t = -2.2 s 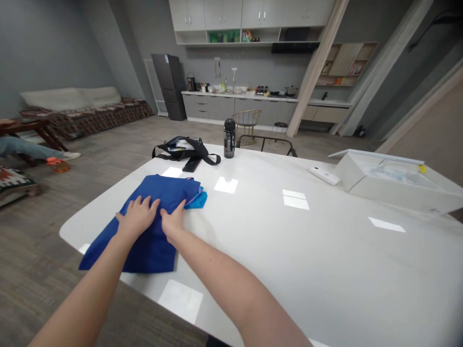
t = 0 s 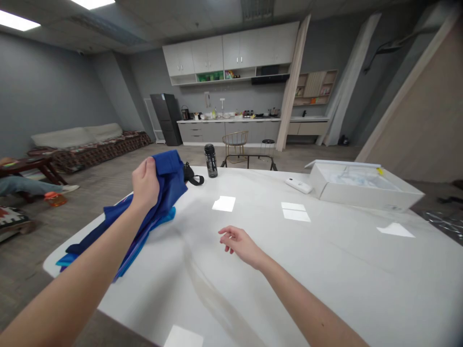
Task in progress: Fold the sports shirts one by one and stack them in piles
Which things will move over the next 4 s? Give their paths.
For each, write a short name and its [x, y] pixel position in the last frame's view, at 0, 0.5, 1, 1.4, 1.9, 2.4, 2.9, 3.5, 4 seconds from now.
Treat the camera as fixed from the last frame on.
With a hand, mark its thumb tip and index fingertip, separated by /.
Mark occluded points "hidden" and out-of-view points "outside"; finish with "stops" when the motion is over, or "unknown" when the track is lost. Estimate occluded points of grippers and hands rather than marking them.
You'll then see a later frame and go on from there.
royal blue polo shirt: [165, 226] [221, 217] [263, 264] [236, 255] [314, 289] [296, 290] [295, 280] [293, 281] [284, 337]
right hand: [220, 238]/[219, 233] [255, 233]/[255, 229] [328, 276]/[323, 266] [299, 261]/[293, 259] [408, 279]/[397, 276] [265, 262]/[274, 222] [283, 230]/[280, 233] [321, 286]/[294, 248] outside/[330, 323]

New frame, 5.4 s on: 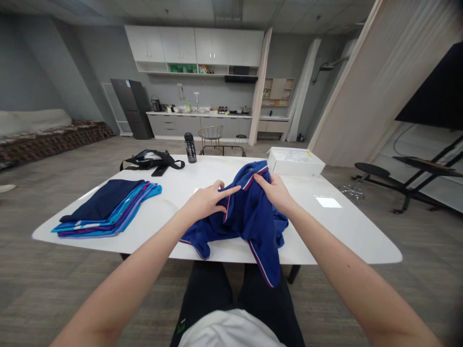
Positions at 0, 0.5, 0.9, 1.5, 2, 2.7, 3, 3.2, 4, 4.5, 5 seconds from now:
royal blue polo shirt: [246, 217] [238, 215] [240, 199] [237, 212] [236, 208] [234, 192] [234, 196] [237, 195] [238, 192] [240, 198] [239, 197]
left hand: [225, 208]/[237, 187] [222, 194]/[218, 191] [213, 175]/[208, 172] [218, 180]/[216, 175] [212, 167]/[209, 169] [231, 198]/[230, 191] [242, 214]/[236, 197] [239, 216]/[238, 203] [240, 213]/[241, 207] [241, 224]/[238, 217] [220, 210]/[225, 208]
right hand: [255, 175]/[250, 178] [253, 186]/[252, 181] [259, 173]/[255, 172] [244, 173]/[244, 174] [242, 170]/[243, 171] [248, 194]/[253, 191] [255, 197]/[255, 195] [267, 185]/[265, 185] [252, 200]/[252, 195] [268, 209]/[269, 206] [273, 221]/[269, 219]

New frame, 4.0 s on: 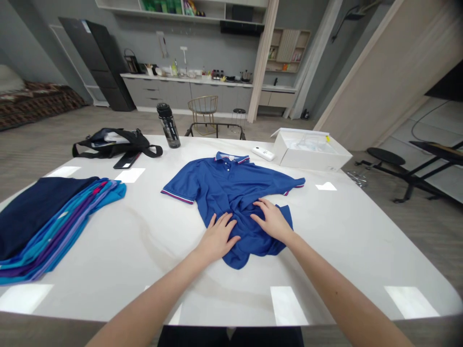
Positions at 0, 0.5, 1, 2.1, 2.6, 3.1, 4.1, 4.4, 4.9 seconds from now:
royal blue polo shirt: [235, 200] [238, 211] [236, 218] [235, 237] [230, 237] [230, 229] [226, 220] [225, 213] [227, 217]
left hand: [237, 236]/[238, 224] [238, 259]/[234, 246] [203, 250]/[213, 245] [206, 212]/[206, 201] [184, 181]/[179, 176] [173, 171]/[171, 173] [220, 165]/[217, 161] [220, 159]/[217, 154] [197, 163]/[193, 160]
right hand: [255, 213]/[255, 203] [278, 228]/[279, 221] [286, 253]/[280, 246] [286, 252]/[285, 251] [301, 184]/[306, 181] [305, 178]/[305, 177] [235, 164]/[239, 160] [234, 159]/[238, 155] [269, 163]/[272, 164]

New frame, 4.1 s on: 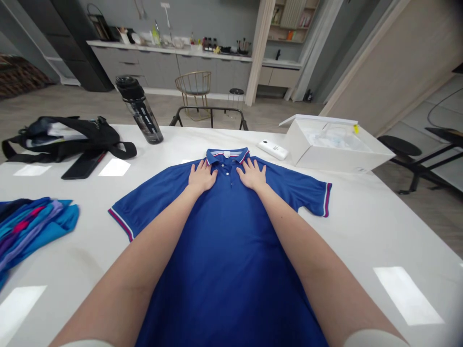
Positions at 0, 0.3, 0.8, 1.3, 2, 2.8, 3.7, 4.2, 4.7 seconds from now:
royal blue polo shirt: [228, 246] [225, 234] [229, 245] [229, 246] [228, 242] [228, 237] [231, 262] [233, 258] [237, 273]
left hand: [217, 169]/[212, 162] [216, 160]/[213, 152] [184, 169]/[180, 162] [167, 176]/[167, 169] [189, 170]/[189, 162] [215, 165]/[209, 156] outside/[333, 286] outside outside
right hand: [238, 167]/[242, 160] [236, 159]/[240, 153] [284, 166]/[286, 166] [289, 178]/[294, 171] [265, 164]/[264, 160] [243, 162]/[247, 155] [299, 190]/[297, 184] [306, 193]/[302, 185] [296, 223]/[292, 208]

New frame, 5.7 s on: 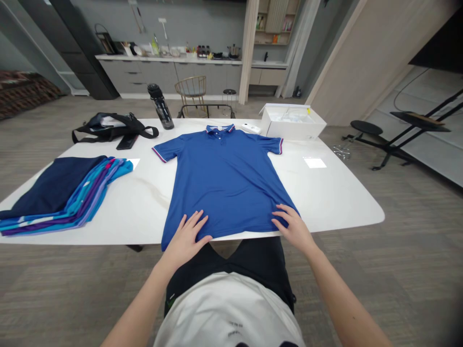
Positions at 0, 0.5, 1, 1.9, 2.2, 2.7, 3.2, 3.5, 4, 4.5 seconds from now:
left hand: [210, 235]/[210, 216] [208, 234]/[211, 229] [212, 230]/[211, 229] [222, 229]/[225, 227] [212, 233]/[216, 224] [159, 242]/[169, 229] [138, 241]/[148, 229] [148, 249]/[160, 240] [143, 250]/[153, 243] [199, 187]/[199, 178]
right hand: [274, 219]/[270, 213] [258, 233]/[256, 228] [231, 226]/[228, 224] [234, 226]/[230, 223] [254, 228]/[248, 221] [290, 221]/[286, 216] [302, 225]/[296, 223] [308, 232]/[302, 229] [306, 236]/[301, 235] [254, 186]/[253, 181]

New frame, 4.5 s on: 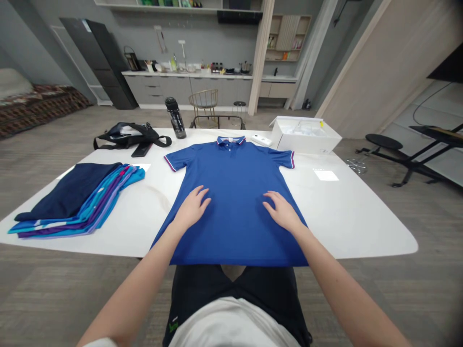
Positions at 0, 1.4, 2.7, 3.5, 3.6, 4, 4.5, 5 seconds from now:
royal blue polo shirt: [233, 198] [229, 191] [222, 189] [229, 200] [230, 201] [232, 202] stops
left hand: [208, 200]/[208, 191] [192, 154]/[188, 151] [201, 149]/[198, 145] [217, 165]/[214, 159] [217, 166]/[214, 160] [219, 170]/[217, 162] [221, 177]/[219, 170] [229, 203]/[230, 190]
right hand: [266, 203]/[264, 196] [279, 154]/[286, 153] [229, 147]/[234, 143] [253, 159]/[259, 155] [257, 160]/[264, 157] [261, 160]/[268, 157] [250, 171]/[254, 165] [244, 199]/[245, 188]

